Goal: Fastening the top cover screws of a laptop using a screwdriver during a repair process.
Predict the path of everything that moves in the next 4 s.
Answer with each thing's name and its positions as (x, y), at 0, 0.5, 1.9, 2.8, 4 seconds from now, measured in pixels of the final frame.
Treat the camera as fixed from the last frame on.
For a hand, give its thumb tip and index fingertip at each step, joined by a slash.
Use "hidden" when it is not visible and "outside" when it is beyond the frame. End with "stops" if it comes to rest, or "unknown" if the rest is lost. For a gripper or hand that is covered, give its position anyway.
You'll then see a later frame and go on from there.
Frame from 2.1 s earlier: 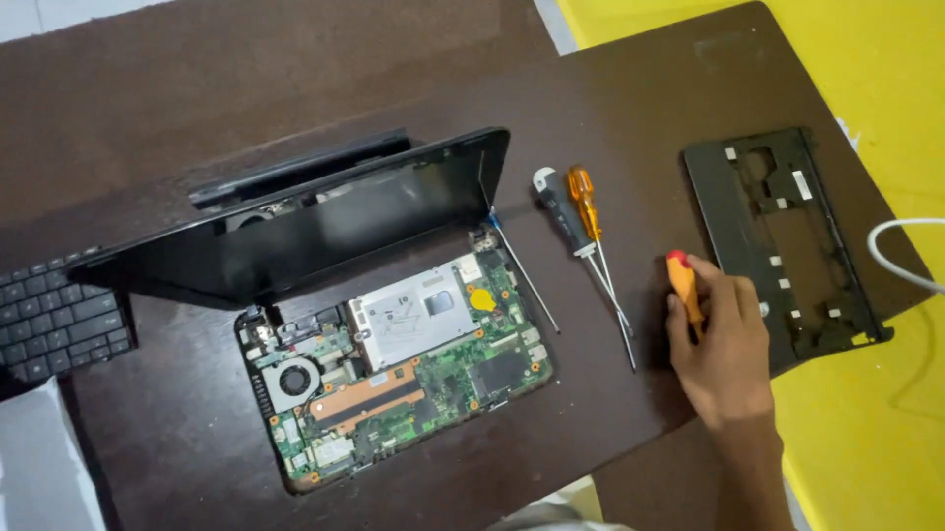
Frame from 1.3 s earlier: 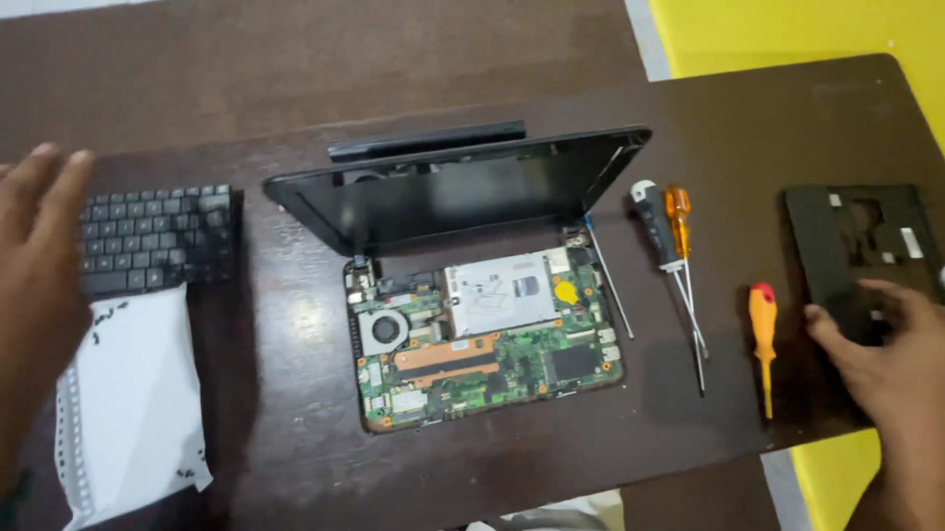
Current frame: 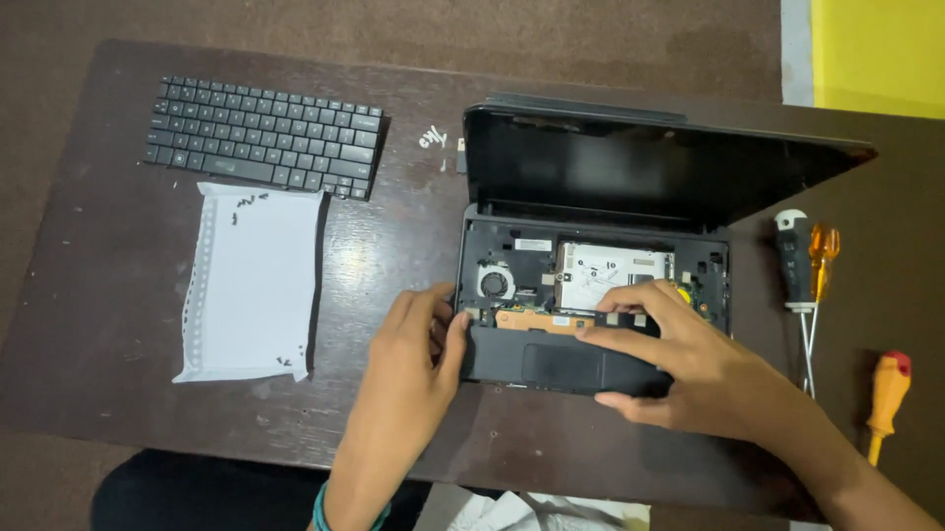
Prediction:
left hand: (464, 320)/(459, 289) (464, 318)/(463, 288) (480, 264)/(474, 202) (478, 248)/(482, 202) (591, 363)/(572, 232)
right hand: (602, 402)/(579, 342) (607, 403)/(578, 339) (604, 400)/(583, 345) (721, 267)/(717, 235) (643, 284)/(629, 248)

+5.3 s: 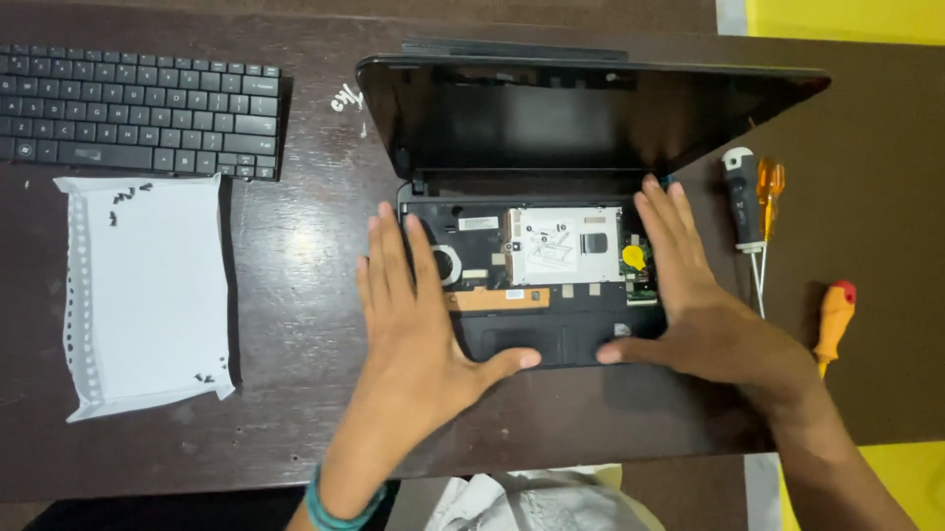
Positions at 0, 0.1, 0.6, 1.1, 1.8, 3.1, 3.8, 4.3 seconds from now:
left hand: (540, 359)/(406, 221) (530, 364)/(408, 219) (533, 364)/(424, 215) (476, 349)/(384, 259) (404, 290)/(415, 330) (486, 286)/(470, 266) (484, 282)/(499, 272) (438, 267)/(495, 287)
right hand: (596, 352)/(643, 194) (605, 362)/(639, 197) (588, 365)/(680, 212) (633, 362)/(687, 234) (653, 355)/(675, 291) (672, 348)/(678, 349) (713, 354)/(709, 350) (828, 340)/(839, 336)

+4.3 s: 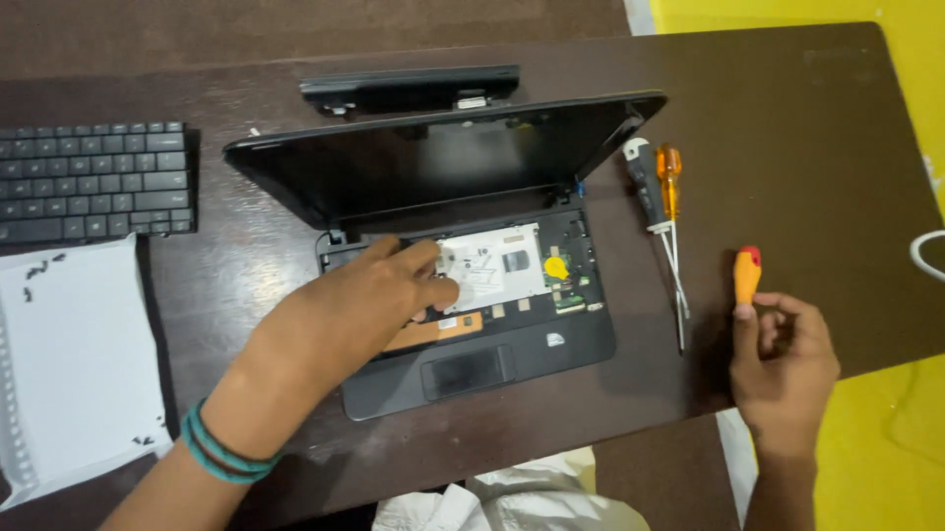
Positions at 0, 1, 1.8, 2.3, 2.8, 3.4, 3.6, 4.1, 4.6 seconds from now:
orange screwdriver with red cap: (746, 292) (563, 318) (422, 294) (432, 278) (442, 258) (446, 261) (455, 256) (471, 295) (485, 308)
small black screw: hidden hidden hidden hidden hidden (26, 321) (145, 334) (339, 350) (354, 350)
left hand: (374, 299)/(433, 310) (394, 300)/(420, 274) outside (22, 311)/(21, 295) (26, 315)/(19, 298) (6, 320)/outside (129, 334)/(88, 309) (330, 354)/(332, 336) (344, 358)/(329, 339)
right hand: (750, 309)/(759, 304) (552, 340)/(557, 315) (436, 325)/(414, 293) (440, 307)/(423, 288) (454, 286)/(438, 256) (460, 277)/(442, 246) (466, 278)/(453, 248) (468, 322)/(482, 282) (482, 334)/(498, 295)

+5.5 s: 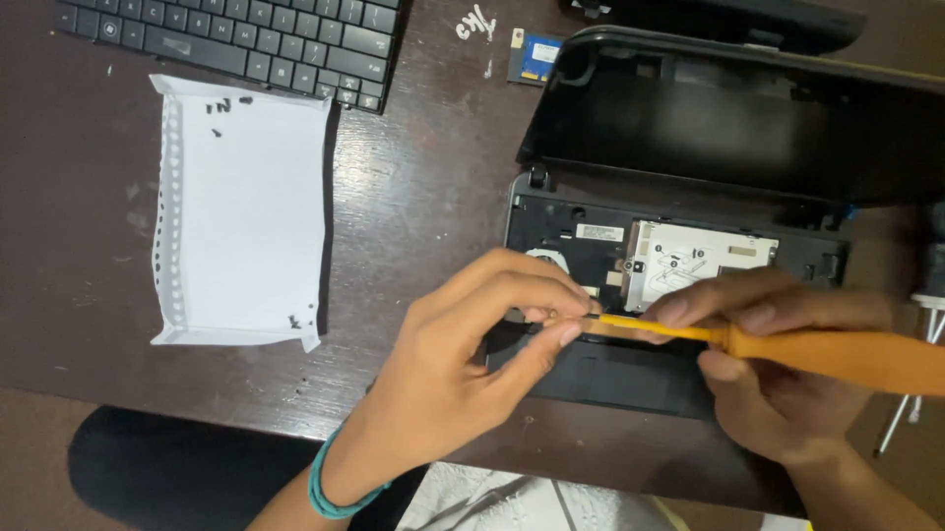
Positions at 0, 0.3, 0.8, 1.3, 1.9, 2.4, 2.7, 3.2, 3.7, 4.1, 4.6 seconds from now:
orange screwdriver with red cap: (783, 348) (775, 342) (731, 348) (680, 337) (624, 301) (625, 333) (643, 328) (634, 336) (620, 319) (644, 327) (599, 322)
small black screw: (591, 316) (591, 314) (569, 303) (564, 302) hidden hidden hidden hidden hidden hidden hidden
left hand: (572, 328)/(584, 309) (557, 340)/(561, 284) (519, 336)/(550, 313) (547, 336)/(552, 314) (573, 324)/(577, 291) (591, 326)/(604, 298) (605, 347)/(632, 280) (630, 357)/(620, 302) (606, 336)/(604, 282) (613, 338)/(611, 299) (182, 151)/(203, 118)
right hand: (711, 352)/(758, 319) (704, 351)/(742, 309) (639, 351)/(664, 310) (601, 328)/(628, 308) (632, 334)/(615, 241) (641, 383)/(611, 335) (594, 373)/(665, 317) (592, 415)/(639, 314) (603, 405)/(637, 311) (607, 417)/(638, 323) (596, 372)/(606, 311)

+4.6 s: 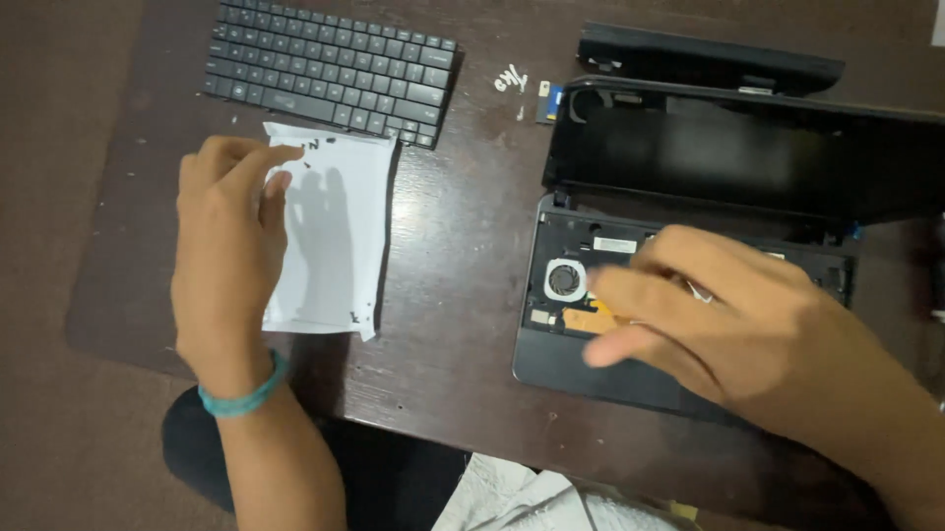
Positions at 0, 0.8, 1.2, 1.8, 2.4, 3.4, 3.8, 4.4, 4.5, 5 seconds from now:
orange screwdriver with red cap: (602, 308) (607, 311) (618, 302) (623, 296) (615, 308) (754, 289) (762, 291) (763, 338) (746, 357) (748, 323)
small black screw: hidden (294, 153) (500, 266) (551, 289) (556, 278) (564, 300) (551, 301) stops
left hand: (285, 181)/(303, 157) (290, 166)/(291, 156) (486, 271)/(485, 271) (545, 297)/(544, 304) (554, 293)/(561, 271) (555, 303)/(572, 293) (542, 309)/(555, 296) (545, 314)/(555, 298) (544, 314)/(556, 298) (551, 320)/(562, 273)
right hand: (600, 348)/(608, 300) (627, 330)/(595, 314) (597, 349)/(618, 292) (645, 340)/(598, 309) (617, 354)/(606, 273) (746, 297)/(810, 221) (787, 294)/(812, 252) (760, 365)/(785, 300) (753, 372)/(725, 296) (739, 370)/(776, 272)

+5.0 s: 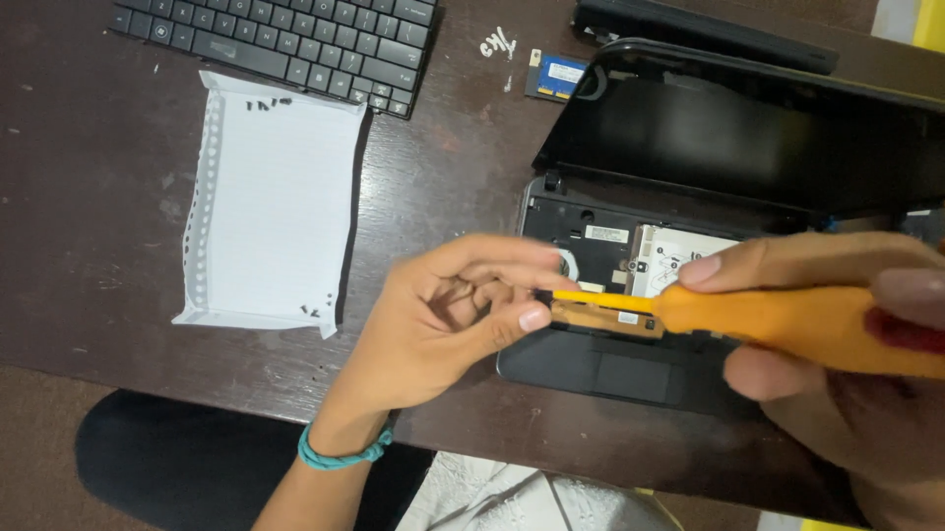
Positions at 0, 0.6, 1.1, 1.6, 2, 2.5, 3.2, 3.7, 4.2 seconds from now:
orange screwdriver with red cap: (760, 320) (639, 307) (604, 307) (581, 316) (531, 310) (534, 323) (532, 319) (524, 323) (552, 347)
small black screw: (539, 295) (530, 303) (507, 295) (498, 299) hidden hidden hidden hidden hidden
left hand: (542, 313)/(554, 261) (515, 342)/(540, 259) (513, 340)/(537, 261) (515, 342)/(535, 262) (522, 315)/(532, 298) (528, 340)/(543, 285) (534, 351)/(540, 292) (540, 333)/(528, 299) (518, 331)/(548, 294)
right hand: (747, 369)/(796, 267) (615, 324)/(633, 270) (590, 320)/(629, 272) (574, 351)/(614, 295) (504, 349)/(548, 331) (497, 392)/(517, 305) (495, 358)/(517, 305) (615, 315)/(483, 316) (492, 346)/(589, 354)

